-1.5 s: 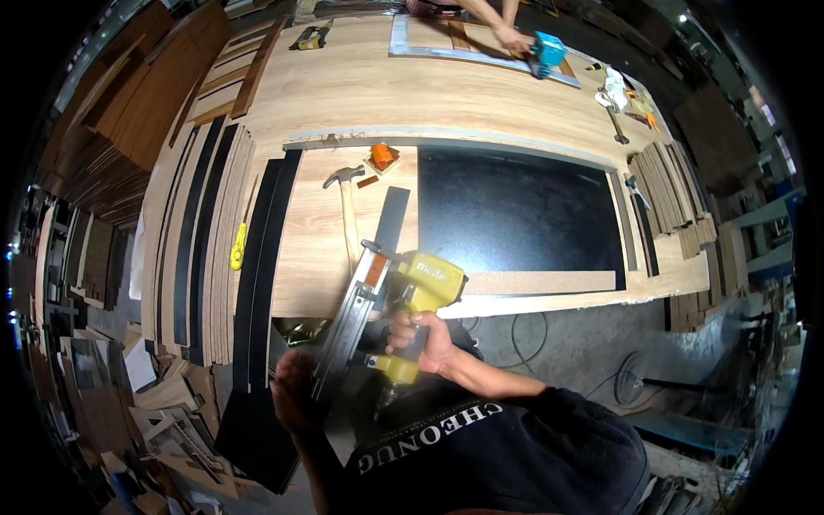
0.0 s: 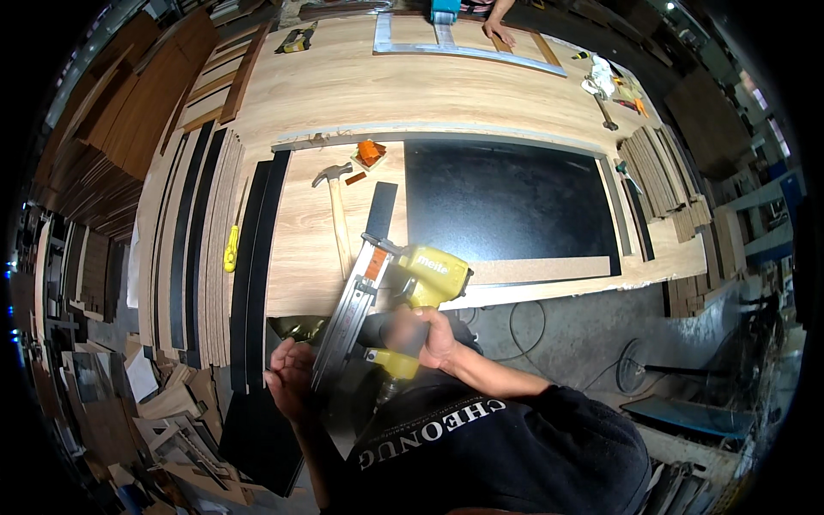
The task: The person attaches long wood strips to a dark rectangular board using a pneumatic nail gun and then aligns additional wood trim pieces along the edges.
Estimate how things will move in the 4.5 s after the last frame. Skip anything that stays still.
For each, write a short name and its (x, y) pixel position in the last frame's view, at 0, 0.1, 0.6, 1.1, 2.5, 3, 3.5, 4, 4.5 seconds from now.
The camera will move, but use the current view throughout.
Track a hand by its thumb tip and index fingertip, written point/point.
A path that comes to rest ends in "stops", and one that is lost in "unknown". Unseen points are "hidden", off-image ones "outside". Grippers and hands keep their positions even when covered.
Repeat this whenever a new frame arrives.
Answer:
yellow pneumatic nail gun: hidden (409, 296) (400, 300) (397, 294) outside (320, 459) (332, 275) (298, 239) (308, 232)
left hand: (263, 376)/(288, 339) (262, 375)/(288, 338) (261, 339)/(279, 309) (281, 333)/(298, 314) outside (320, 453)/(317, 451) (342, 306)/(319, 281) (315, 242)/(286, 226) (333, 256)/(316, 236)

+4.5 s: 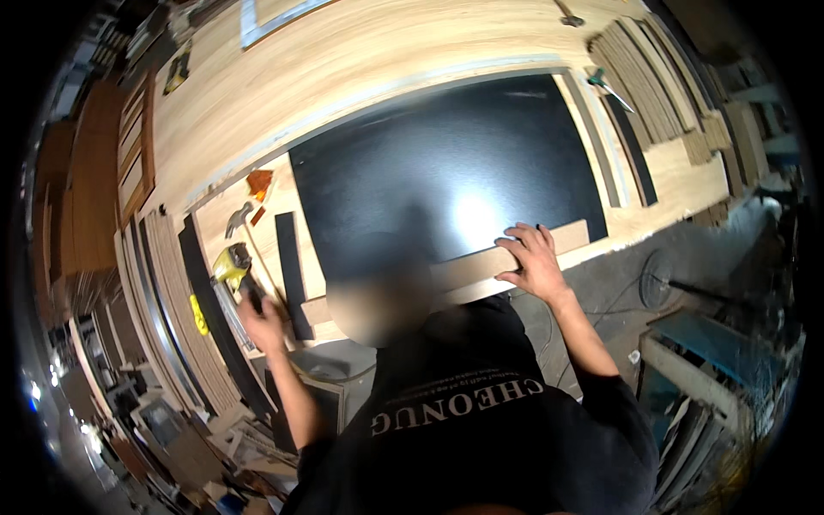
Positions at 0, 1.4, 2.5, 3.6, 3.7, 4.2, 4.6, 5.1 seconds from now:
yellow pneumatic nail gun: (243, 283) (218, 316) stops
long black-faced wood strip: (463, 270) (334, 270) (231, 218) (554, 229) (566, 233) (573, 247) (561, 255) (593, 266)
left hand: (269, 300)/(248, 290) (214, 322)/(208, 297) (174, 308)/(179, 278) (325, 340)/(312, 321) (321, 335)/(307, 325) (381, 329)/(373, 316) (382, 320)/(381, 311) (384, 314)/(384, 304)
right hand: (502, 277)/(503, 241) (463, 316)/(454, 325) (407, 332)/(410, 325) (418, 317)/(461, 262) (419, 316)/(468, 265) (504, 277)/(513, 233) (489, 275)/(502, 245) (504, 300)/(523, 274)

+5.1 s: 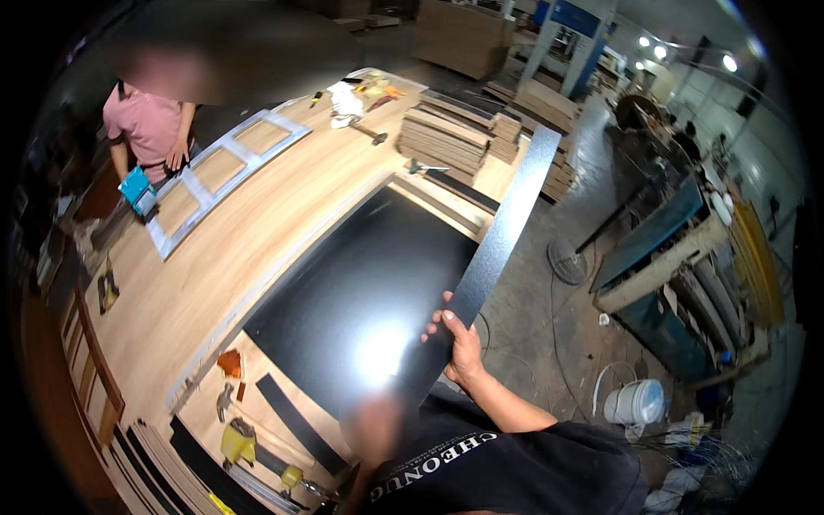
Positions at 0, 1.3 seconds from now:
long black-faced wood strip: (487, 268) (610, 166)
left hand: (384, 407)/(379, 398) (462, 252)/(458, 253)
right hand: (446, 312)/(446, 296) (577, 185)/(575, 178)

